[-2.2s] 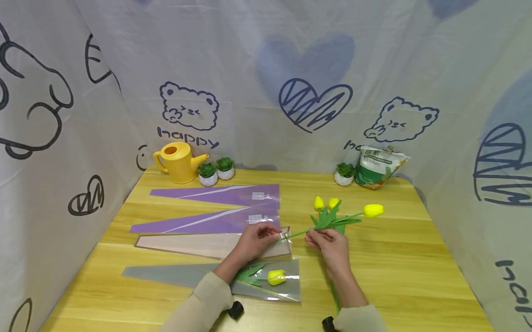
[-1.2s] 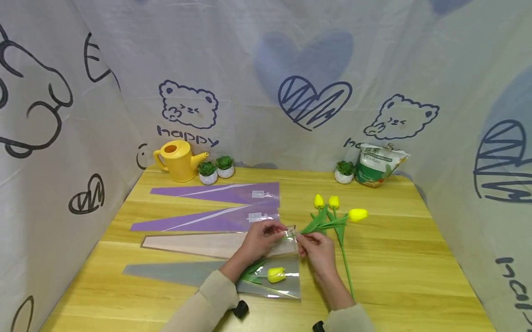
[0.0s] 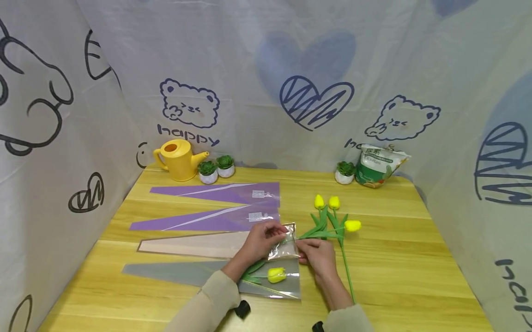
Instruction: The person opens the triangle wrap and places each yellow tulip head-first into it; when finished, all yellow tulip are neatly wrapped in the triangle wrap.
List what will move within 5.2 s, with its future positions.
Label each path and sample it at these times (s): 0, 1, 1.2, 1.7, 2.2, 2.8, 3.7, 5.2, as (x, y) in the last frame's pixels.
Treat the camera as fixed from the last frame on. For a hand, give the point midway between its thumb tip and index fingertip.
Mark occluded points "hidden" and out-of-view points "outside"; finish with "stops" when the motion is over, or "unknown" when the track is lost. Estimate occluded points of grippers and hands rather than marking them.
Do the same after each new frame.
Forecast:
yellow tulip: (313, 235) (313, 240) (312, 240) (311, 241) (310, 240) (310, 241) (291, 241) (276, 244)
right hand: (292, 238) (319, 226) (334, 223) (332, 229) (330, 234) (332, 233) (313, 234) (314, 230)

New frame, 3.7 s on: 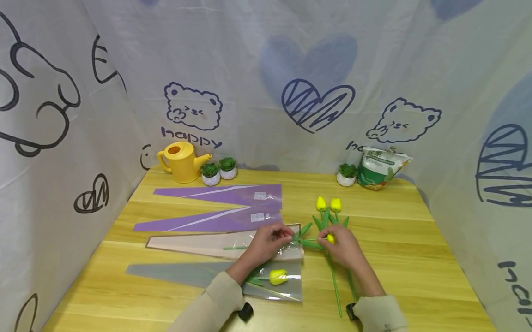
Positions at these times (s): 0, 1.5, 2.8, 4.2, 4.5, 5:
yellow tulip: (293, 243) (278, 246) (267, 243) (260, 243) (261, 242) (256, 242)
right hand: (315, 236) (315, 231) (306, 232) (301, 232) stops

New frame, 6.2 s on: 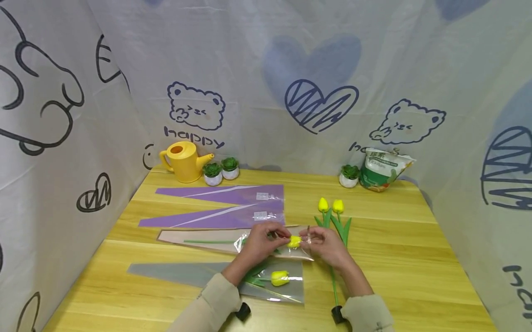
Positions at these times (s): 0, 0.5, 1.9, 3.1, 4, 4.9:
yellow tulip: (254, 242) (250, 244) (246, 244) (245, 245) stops
pink triangle wrap: (243, 241) (240, 241) (236, 242) (234, 243) stops
left hand: (287, 235) (286, 235) (274, 237) (273, 238) (271, 239) (268, 209)
right hand: (297, 236) (305, 226) (300, 240) (303, 238) (343, 249) (338, 252)

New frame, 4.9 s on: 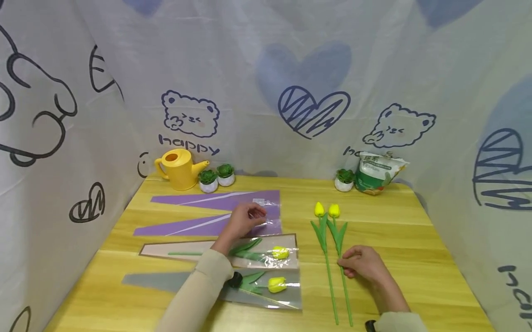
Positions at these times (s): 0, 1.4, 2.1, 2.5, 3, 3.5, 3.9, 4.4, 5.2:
yellow tulip: (340, 254) (340, 254) (337, 250) (341, 236) (347, 230) (356, 224) (360, 212) (354, 209) (339, 211)
purple triangle wrap: (219, 225) (221, 224) (220, 224) (220, 225) (220, 224) (221, 224) (225, 222) (229, 221) (233, 223)
right hand: (335, 256) (335, 259) (332, 254) (334, 239) (336, 233) (341, 227) (340, 213) (332, 210) (318, 212)

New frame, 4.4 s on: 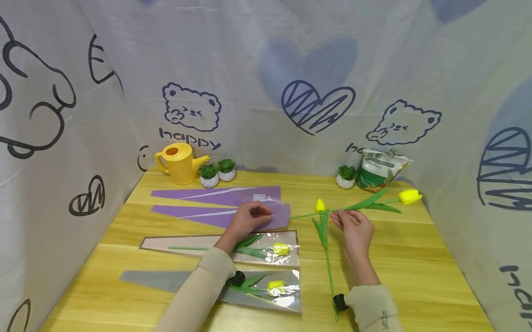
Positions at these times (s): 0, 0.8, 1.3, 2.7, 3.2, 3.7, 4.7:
yellow tulip: (356, 207) (341, 208) (327, 210) (317, 212) (314, 218) (309, 218) (309, 217)
purple triangle wrap: (229, 217) (234, 219) (236, 221) stops
left hand: (270, 213) (274, 215) (279, 215) (282, 217) stops
right hand: (334, 207) (320, 209) (307, 212) (298, 214) (296, 219) (295, 220) (338, 200)

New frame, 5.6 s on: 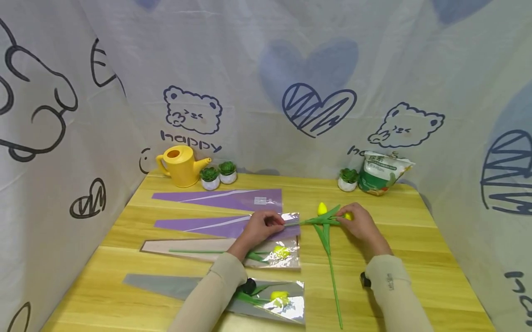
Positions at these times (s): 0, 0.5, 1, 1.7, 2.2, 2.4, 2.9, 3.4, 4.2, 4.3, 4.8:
yellow tulip: (309, 221) (315, 222) (310, 224) (297, 225) (288, 225) (286, 225) (281, 225) (279, 224) (279, 225) (278, 225) (272, 224)
right hand: (332, 215) (338, 217) (333, 219) (319, 220) (311, 220) (308, 221) (303, 220) (300, 221) (313, 217) (312, 217) (307, 217)

